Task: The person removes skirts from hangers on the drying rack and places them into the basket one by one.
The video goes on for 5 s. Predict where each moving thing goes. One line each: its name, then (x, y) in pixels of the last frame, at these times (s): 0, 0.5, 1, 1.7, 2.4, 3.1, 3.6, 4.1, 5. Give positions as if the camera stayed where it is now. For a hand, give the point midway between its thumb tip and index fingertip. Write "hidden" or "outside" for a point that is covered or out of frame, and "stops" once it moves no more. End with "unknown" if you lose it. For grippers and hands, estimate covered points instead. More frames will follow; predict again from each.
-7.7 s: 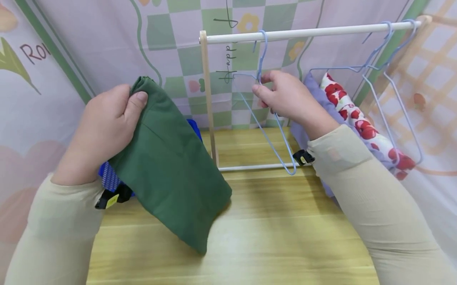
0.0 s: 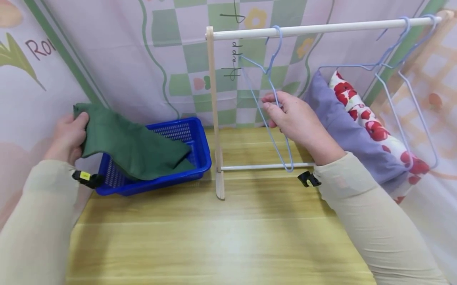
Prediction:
green skirt: (133, 146) (133, 153) (143, 155) (164, 157) (177, 154) (180, 153) (180, 154) (182, 153) (159, 163)
left hand: (100, 115) (97, 119) (121, 120) (161, 130) (177, 138) (182, 142) (182, 143) (185, 144) (198, 131)

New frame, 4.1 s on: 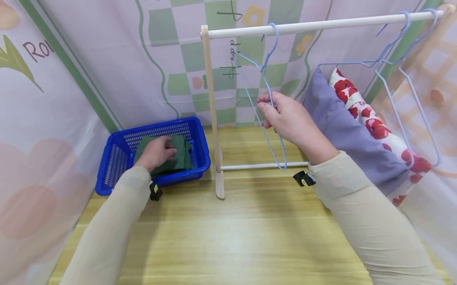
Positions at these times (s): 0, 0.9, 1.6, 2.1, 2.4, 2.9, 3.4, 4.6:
green skirt: (176, 154) (150, 163) stops
light blue wire hanger: (264, 108) (264, 109) (264, 109) (262, 109) (261, 109) (256, 110) (250, 113) (240, 115)
left hand: (184, 144) (196, 131) (204, 111) (216, 104) (223, 101) (227, 102) stops
right hand: (267, 101) (268, 103) (268, 103) (267, 103) (266, 103) (262, 104) (255, 104) (242, 106)

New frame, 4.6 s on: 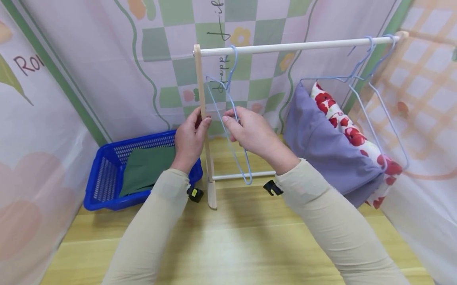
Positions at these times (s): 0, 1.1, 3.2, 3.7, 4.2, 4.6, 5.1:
light blue wire hanger: (231, 125) (242, 133) stops
lavender skirt: (328, 146) (328, 146) (317, 155) (311, 153) (306, 153) (304, 155) (302, 157)
light blue wire hanger: (354, 105) (354, 105) (344, 112) (336, 117) (331, 117) (329, 118) (323, 121)
right hand: (233, 116) (272, 96) (359, 113) (347, 107) (345, 104) (339, 107) (330, 109)

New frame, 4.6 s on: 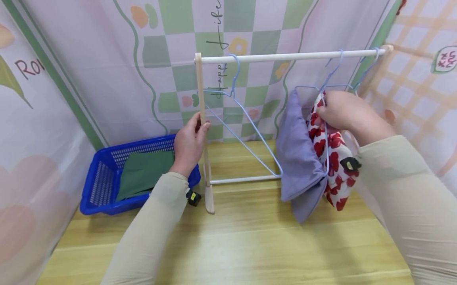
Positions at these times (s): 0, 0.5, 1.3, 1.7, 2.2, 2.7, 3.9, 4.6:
lavender skirt: (300, 158) (297, 159) (283, 161) (275, 163) (270, 164) (264, 166) (250, 166) (244, 165)
light blue wire hanger: (322, 123) (318, 126) (300, 127) (293, 128) (285, 129) (276, 130) (260, 131) (255, 131)
right hand: (331, 113) (323, 115) (305, 111) (299, 110) (290, 107) (282, 106) (263, 104) (259, 103)

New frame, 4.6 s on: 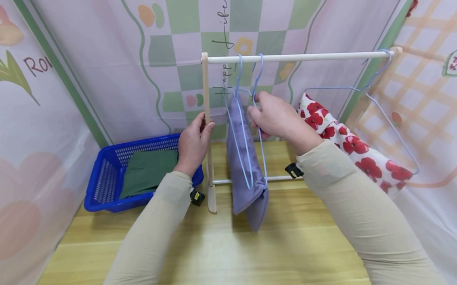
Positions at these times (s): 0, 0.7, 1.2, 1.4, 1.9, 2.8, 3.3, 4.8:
left hand: (222, 118) (222, 118) (221, 117) (221, 117) (220, 118) (218, 130) (238, 151) (239, 168)

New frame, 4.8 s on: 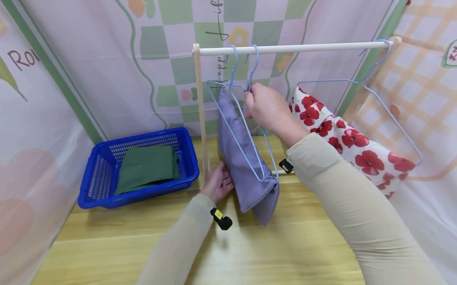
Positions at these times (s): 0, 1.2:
left hand: (235, 164) (227, 157)

